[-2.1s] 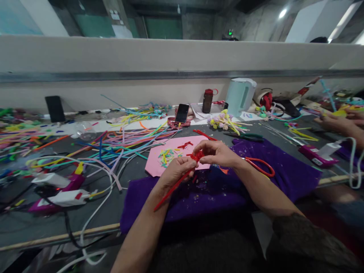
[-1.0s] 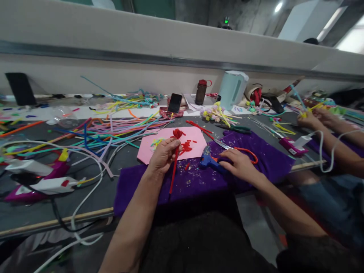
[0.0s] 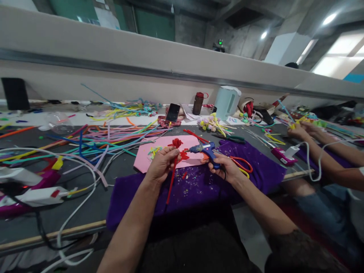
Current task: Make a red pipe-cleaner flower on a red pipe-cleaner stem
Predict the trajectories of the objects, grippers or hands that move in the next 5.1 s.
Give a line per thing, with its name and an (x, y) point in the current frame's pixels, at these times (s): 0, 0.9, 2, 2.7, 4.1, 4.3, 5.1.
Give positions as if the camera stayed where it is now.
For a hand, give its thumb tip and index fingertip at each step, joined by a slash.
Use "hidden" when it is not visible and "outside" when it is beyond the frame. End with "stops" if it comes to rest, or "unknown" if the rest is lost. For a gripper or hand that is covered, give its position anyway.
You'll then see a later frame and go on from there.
blue hot glue gun: (208, 150) (202, 160) (194, 158) (190, 162) stops
right hand: (213, 161)/(208, 157) (215, 165)/(212, 158) (207, 160)/(205, 159) (181, 156)/(185, 157) (178, 152)/(182, 153) (178, 148)/(183, 151) (181, 150)/(177, 147)

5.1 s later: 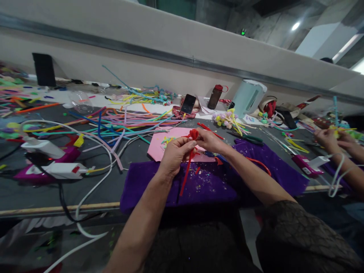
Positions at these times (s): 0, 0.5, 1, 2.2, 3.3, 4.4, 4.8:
red pipe-cleaner flower with stem: (190, 155) (189, 155) (189, 156) (196, 158) (201, 150) (200, 145) (192, 141)
scissors with yellow and red handles: (254, 162) (254, 162) (254, 162) (247, 161) (278, 112) (219, 127) (221, 119)
left hand: (196, 143)/(194, 147) (196, 141)/(193, 146) (196, 142)/(193, 147) (203, 148)/(197, 150) (204, 137)/(199, 141) (200, 136)/(199, 139) (192, 131)/(191, 135)
right hand: (197, 142)/(193, 139) (196, 139)/(192, 141) (196, 155)/(197, 152) (255, 171)/(250, 162) (239, 135)/(252, 109) (212, 147)/(211, 129) (208, 140)/(206, 123)

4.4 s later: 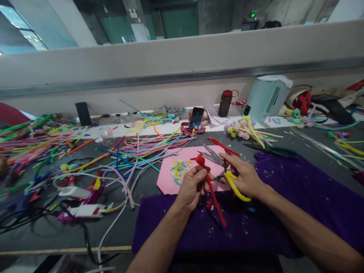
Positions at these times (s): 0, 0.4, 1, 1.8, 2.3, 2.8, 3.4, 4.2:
red pipe-cleaner flower with stem: (208, 180) (198, 176) (201, 177) (209, 185) stops
scissors with yellow and red handles: (225, 168) (224, 165) (215, 175) (220, 188) (222, 194) (225, 195) stops
left hand: (206, 169)/(207, 171) (197, 165)/(197, 166) (198, 170)/(200, 170) (203, 173)/(203, 172) (203, 174)/(203, 177) stops
right hand: (224, 178)/(220, 155) (217, 172)/(213, 150) (215, 177)/(213, 154) (219, 183)/(214, 164) (219, 187)/(215, 166) stops

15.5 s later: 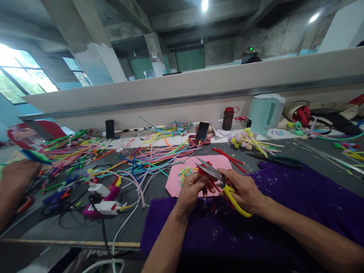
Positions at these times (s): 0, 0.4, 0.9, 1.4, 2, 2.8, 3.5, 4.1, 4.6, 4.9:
red pipe-cleaner flower with stem: (210, 180) (210, 181) (210, 180) (220, 188) (223, 186) (216, 185) (226, 207) (225, 205) (215, 185) (215, 185)
scissors with yellow and red handles: (223, 180) (223, 181) (224, 181) (227, 173) (228, 173) (227, 177) (238, 161) (235, 163) (224, 177) (223, 178)
left hand: (209, 178)/(214, 180) (208, 178)/(214, 180) (207, 177)/(213, 177) (218, 182)/(220, 184) (219, 182)/(219, 180) (209, 174)/(208, 177) (228, 190)/(227, 192) (227, 188)/(225, 190) (209, 175)/(209, 178) (209, 174)/(208, 177)
right hand: (225, 190)/(218, 172) (225, 191)/(218, 172) (225, 191)/(219, 172) (223, 190)/(219, 175) (224, 191)/(219, 174) (223, 190)/(221, 166) (233, 178)/(229, 160) (231, 175)/(227, 160) (225, 189)/(221, 168) (228, 188)/(221, 169)

